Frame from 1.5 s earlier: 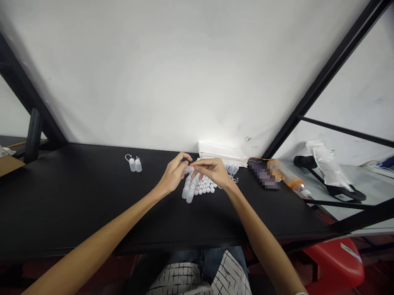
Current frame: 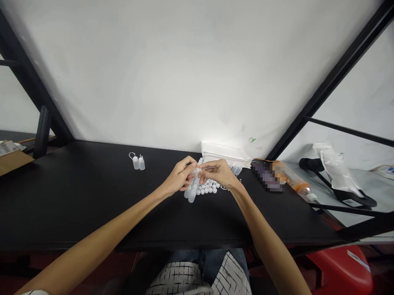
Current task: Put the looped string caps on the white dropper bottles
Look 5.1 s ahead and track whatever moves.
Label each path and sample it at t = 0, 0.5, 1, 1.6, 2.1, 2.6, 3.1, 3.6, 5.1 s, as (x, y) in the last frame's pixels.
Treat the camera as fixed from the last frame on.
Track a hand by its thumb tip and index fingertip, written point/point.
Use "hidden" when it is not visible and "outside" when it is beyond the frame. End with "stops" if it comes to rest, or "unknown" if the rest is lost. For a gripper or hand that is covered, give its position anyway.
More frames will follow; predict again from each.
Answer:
small translucent dropper bottle: (195, 171) (194, 172) (199, 167) (198, 167) (187, 159) (187, 163) (187, 166) (192, 169) (195, 167)
white needle-tip screw cap: hidden hidden hidden hidden hidden (215, 190) (216, 189) (211, 167) (204, 166)
left hand: (199, 163)/(196, 168) (197, 163)/(195, 167) (200, 170)/(205, 164) (201, 169)/(203, 169) (192, 162)/(193, 156) (189, 168)/(191, 162) (197, 166)/(188, 171) (196, 170)/(199, 167) (198, 170)/(202, 160)
right hand: (198, 176)/(195, 171) (199, 175)/(193, 172) (206, 167)/(206, 174) (204, 170)/(204, 175) (215, 156)/(211, 155) (213, 189)/(221, 191) (214, 189)/(223, 191) (215, 166)/(215, 172) (204, 160)/(206, 172)

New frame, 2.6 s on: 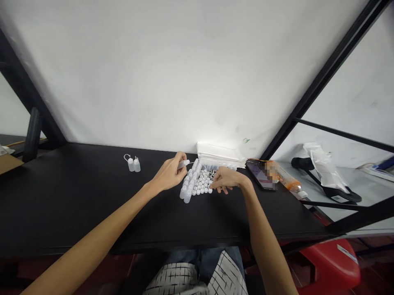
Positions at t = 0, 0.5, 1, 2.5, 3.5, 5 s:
small translucent dropper bottle: (182, 164) (183, 167) (188, 169) (191, 168) stops
white needle-tip screw cap: (211, 190) (212, 189) (206, 167) (199, 166) stops
left hand: (185, 168)/(187, 163) (193, 167)/(183, 172) (192, 171)/(195, 167) (193, 171)/(197, 161) (190, 169)/(194, 166) (197, 170)/(201, 168)
right hand: (208, 189)/(217, 191) (210, 189)/(218, 191) (210, 166)/(210, 172) (199, 160)/(201, 173) (197, 168)/(196, 164) (198, 164)/(201, 173)

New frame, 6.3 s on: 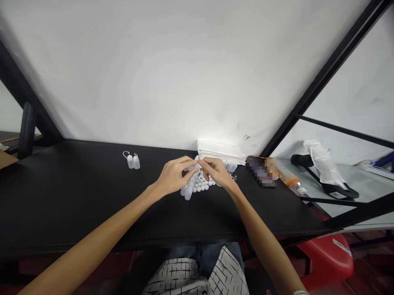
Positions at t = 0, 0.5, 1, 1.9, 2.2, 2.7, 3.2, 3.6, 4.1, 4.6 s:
small translucent dropper bottle: (193, 167) (194, 165) (183, 159) (186, 164) (186, 165) (187, 167) (189, 169) (191, 166) (177, 158) (123, 179)
white looped string tip cover: hidden hidden (198, 155) (196, 161) (197, 161) (196, 164) (198, 165) (199, 162) (184, 151) (129, 171)
white needle-tip screw cap: (200, 164) (201, 161) (191, 155) (193, 162) (193, 163) (193, 165) (194, 166) (196, 164) (182, 155) (126, 176)
left hand: (196, 169)/(201, 164) (201, 170)/(203, 160) (190, 161)/(192, 154) (193, 163)/(196, 161) (193, 163)/(196, 162) (192, 166)/(195, 166) (194, 167)/(199, 168) (195, 168)/(201, 163) (181, 160)/(182, 154) (129, 180)/(126, 177)
right hand: (198, 161)/(203, 172) (201, 158)/(204, 167) (207, 156)/(203, 156) (202, 162)/(197, 162) (200, 164)/(197, 164) (199, 166)/(196, 166) (200, 168)/(201, 163) (202, 166)/(202, 160) (212, 156)/(209, 155) (213, 157)/(211, 161)

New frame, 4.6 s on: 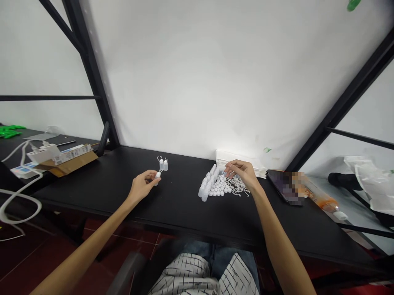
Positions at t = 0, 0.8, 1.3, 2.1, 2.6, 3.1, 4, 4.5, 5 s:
small translucent dropper bottle: (157, 176) (155, 164) (157, 164) (158, 164) stops
white looped string tip cover: (161, 170) (157, 156) (156, 156) (159, 157) stops
white needle-tip screw cap: (159, 174) (155, 160) (156, 159) (158, 160) stops
small translucent dropper bottle: (204, 197) (204, 197) (204, 197) (204, 197) (204, 197) (206, 195) (221, 203) (217, 185) (213, 166)
left hand: (160, 177)/(158, 175) (159, 167)/(155, 161) (161, 169)/(158, 161) (160, 168)/(158, 158) (170, 167)/(168, 167) (205, 192)/(205, 190) (207, 203)/(218, 204) (226, 204)/(230, 205) (215, 168)/(217, 164)
right hand: (228, 164)/(226, 168) (224, 167)/(225, 172) (223, 168)/(224, 173) (223, 168)/(224, 173) (228, 167)/(229, 172) (232, 169)/(233, 174) (241, 170)/(243, 174) (239, 189)/(242, 192) (243, 177)/(245, 181)

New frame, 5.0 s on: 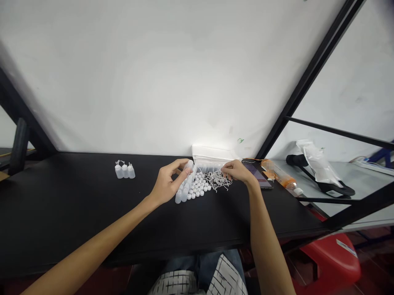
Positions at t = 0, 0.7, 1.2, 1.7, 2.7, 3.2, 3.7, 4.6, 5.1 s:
small translucent dropper bottle: (188, 167) (192, 173) (192, 175) (192, 176) (192, 178) (189, 174) (188, 176) (186, 167) (186, 169)
white looped string tip cover: hidden hidden (222, 168) (206, 166) (201, 172) (197, 174) (198, 173) (194, 168) (194, 168)
left hand: (191, 170)/(193, 164) (193, 176)/(197, 170) (195, 178)/(198, 171) (195, 178)/(197, 168) (193, 180)/(200, 170) (192, 178)/(193, 170) (192, 178)/(196, 171) (189, 170)/(191, 165) (189, 172)/(193, 166)
right hand: (221, 172)/(223, 176) (220, 160)/(221, 164) (219, 166)/(223, 170) (206, 167)/(204, 171) (197, 174)/(196, 174) (197, 172)/(192, 170) (195, 178)/(190, 172) (195, 169)/(192, 166) (194, 169)/(192, 165)

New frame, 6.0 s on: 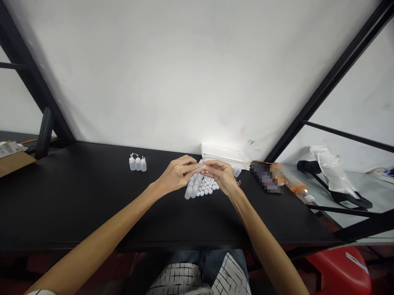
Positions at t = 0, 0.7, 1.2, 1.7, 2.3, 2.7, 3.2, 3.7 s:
small translucent dropper bottle: (198, 168) (195, 167) (196, 170) (195, 169) (190, 164) (192, 163) (186, 165) (186, 166)
white looped string tip cover: (204, 167) (203, 167) (204, 170) (203, 169) (195, 163) (194, 163) (192, 163) (191, 165)
white needle-tip screw cap: hidden hidden hidden hidden (211, 191) (211, 191) (214, 175) (194, 160)
left hand: (197, 169)/(206, 167) (201, 169)/(203, 167) (200, 172)/(204, 169) (200, 172)/(204, 169) (197, 166)/(198, 164) (197, 163)/(194, 163) (187, 149)/(187, 159) (187, 152)/(185, 164)
right hand: (206, 168)/(205, 163) (202, 171)/(198, 166) (203, 172)/(201, 169) (201, 172)/(200, 169) (216, 176)/(217, 179) (214, 190)/(212, 192) (215, 176)/(213, 177) (197, 158)/(197, 160)

